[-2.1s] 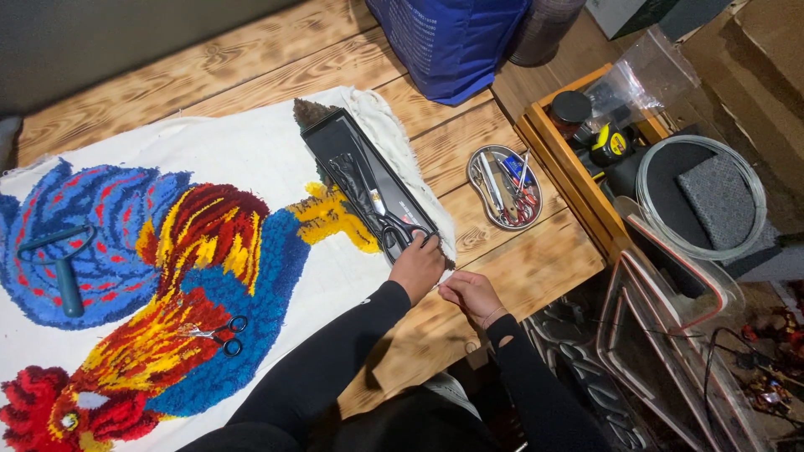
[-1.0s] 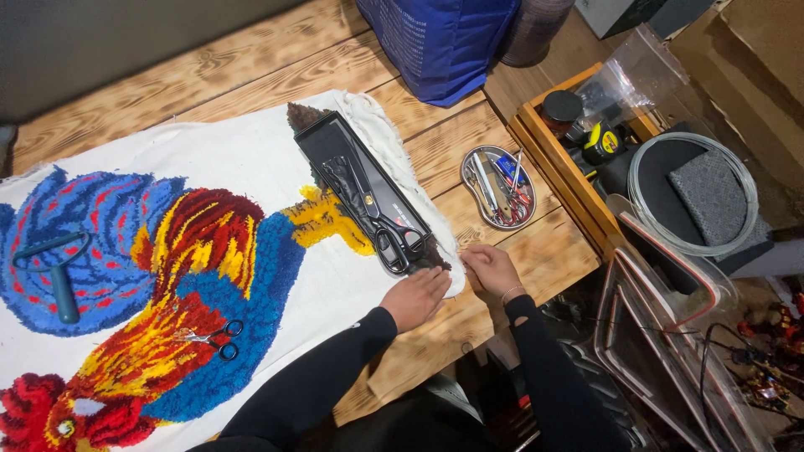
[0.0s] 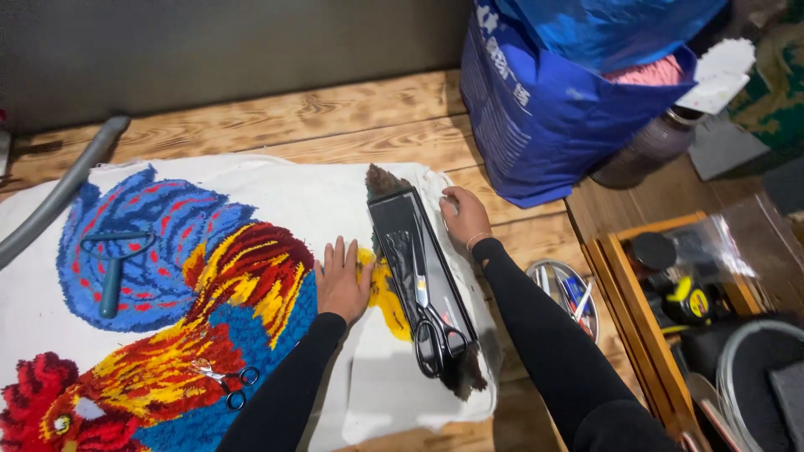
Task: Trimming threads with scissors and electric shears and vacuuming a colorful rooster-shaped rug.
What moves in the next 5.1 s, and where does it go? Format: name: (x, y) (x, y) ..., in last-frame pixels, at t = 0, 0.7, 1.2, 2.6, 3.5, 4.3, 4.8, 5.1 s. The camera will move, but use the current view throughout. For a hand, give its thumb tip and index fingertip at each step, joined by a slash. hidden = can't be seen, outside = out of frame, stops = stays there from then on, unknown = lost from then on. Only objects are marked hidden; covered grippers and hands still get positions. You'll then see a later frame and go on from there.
small black-handled scissors: (226, 383) (226, 383) (226, 383) (226, 383) (226, 383) (248, 356) (251, 379) (241, 381)
colorful rooster rug on white cloth: (239, 308) (236, 306) (241, 302) (239, 291) (244, 285) stops
left hand: (370, 267)/(353, 241) (371, 279)/(357, 251) (369, 276)/(355, 246) (367, 285)/(355, 248) (280, 307)/(253, 277) (125, 404)/(81, 366) (145, 417)/(109, 371) (185, 410)/(147, 365)
right hand: (443, 202)/(447, 192) (388, 166)/(397, 166) (375, 157)/(383, 164) (369, 151)/(373, 145) (330, 312)/(342, 267) (246, 376)/(253, 361) (242, 415)/(257, 378) (228, 411)/(240, 380)

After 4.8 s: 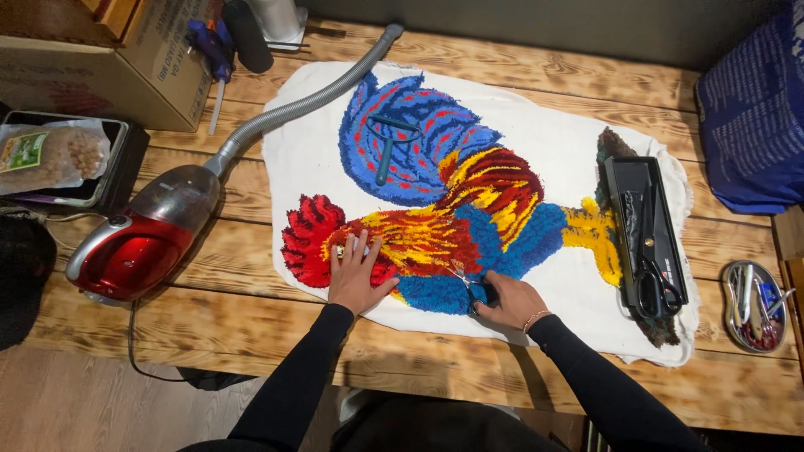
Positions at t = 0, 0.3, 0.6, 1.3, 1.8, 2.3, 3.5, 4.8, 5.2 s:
small black-handled scissors: (469, 284) (454, 284) (454, 283) (456, 289) (437, 286) (430, 284) (414, 287) (400, 283) (397, 274)
left hand: (397, 280)/(377, 236) (423, 287)/(402, 243) (420, 287)/(395, 243) (418, 290)/(396, 245) (403, 286)/(371, 245) (404, 285)/(373, 245) (403, 285)/(371, 245) (369, 278)/(361, 248) (369, 279)/(351, 249)
right hand: (477, 306)/(487, 283) (459, 300)/(468, 281) (465, 298)/(469, 283) (465, 304)/(471, 282) (450, 305)/(454, 278) (443, 297)/(446, 277) (424, 301)/(428, 283) (410, 299)/(419, 277) (411, 291)/(414, 277)

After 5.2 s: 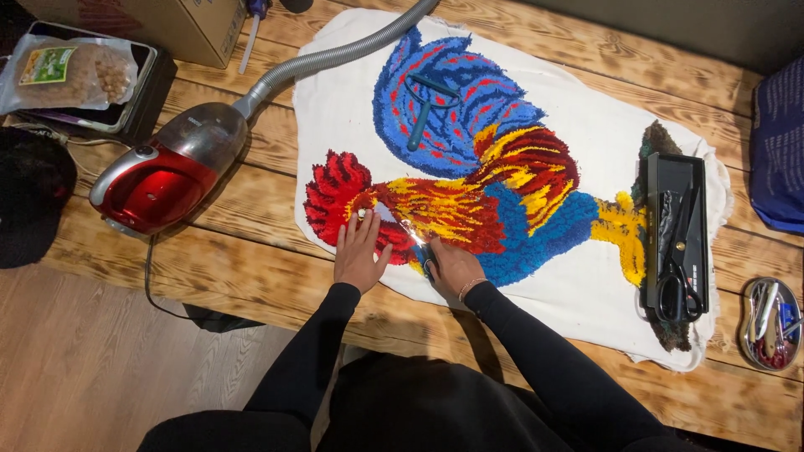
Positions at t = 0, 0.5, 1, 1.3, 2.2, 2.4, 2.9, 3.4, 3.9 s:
left hand: (389, 246)/(375, 213) (389, 246)/(376, 213) (389, 247)/(376, 213) (389, 246)/(375, 214) (389, 247)/(375, 213) (388, 247)/(375, 213) (388, 247)/(374, 213) (386, 257)/(352, 211) (385, 257)/(353, 211)
right hand: (431, 265)/(435, 251) (427, 259)/(430, 244) (424, 255)/(428, 243) (434, 265)/(443, 245) (431, 270)/(438, 248) (424, 262)/(426, 237) stops

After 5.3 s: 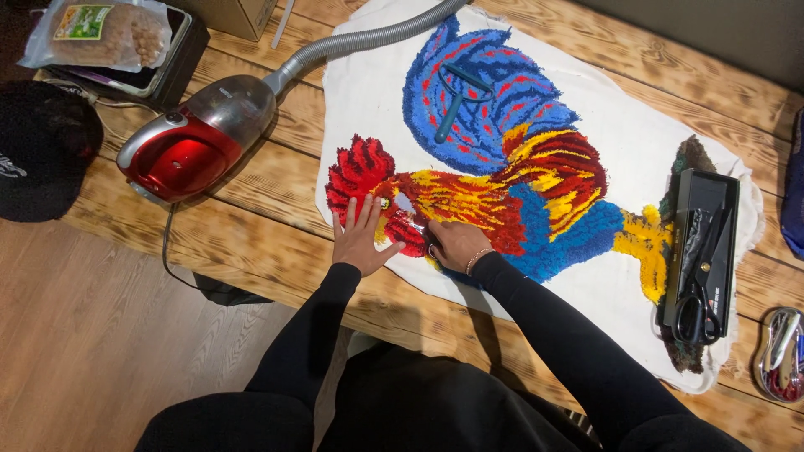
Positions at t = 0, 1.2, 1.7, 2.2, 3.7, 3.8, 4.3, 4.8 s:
small black-handled scissors: (426, 232) (419, 224) (418, 222) (415, 222) (417, 217) (414, 216) (411, 213) (407, 212)
left hand: (404, 247)/(377, 197) (404, 248)/(376, 198) (402, 248)/(376, 198) (402, 247)/(376, 198) (374, 217)/(372, 186) stops
right hand: (433, 249)/(436, 230) (426, 242)/(428, 221) (427, 242)/(431, 218) (423, 240)/(423, 216) (422, 235)/(423, 212) (419, 234)/(422, 212) (415, 230)/(421, 207) (417, 229)/(419, 207)

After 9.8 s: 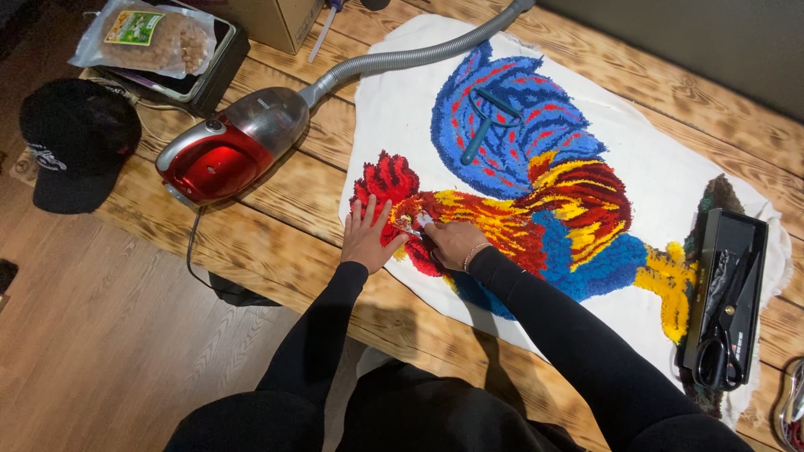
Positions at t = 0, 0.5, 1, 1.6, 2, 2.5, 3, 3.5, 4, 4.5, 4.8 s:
left hand: (407, 237)/(388, 199) (407, 237)/(388, 199) (409, 239)/(381, 195) (409, 239)/(378, 194) (408, 238)/(380, 197) (408, 240)/(381, 197) (408, 243)/(380, 197) (411, 256)/(381, 197) stops
right hand: (433, 250)/(432, 233) (434, 254)/(435, 231) (428, 254)/(427, 230) (432, 247)/(427, 231) (425, 256)/(428, 229) (427, 253)/(431, 234) (430, 248)/(431, 229) (434, 259)/(437, 241) (428, 259)/(432, 240) (426, 260)/(430, 242) (417, 256)/(424, 242)

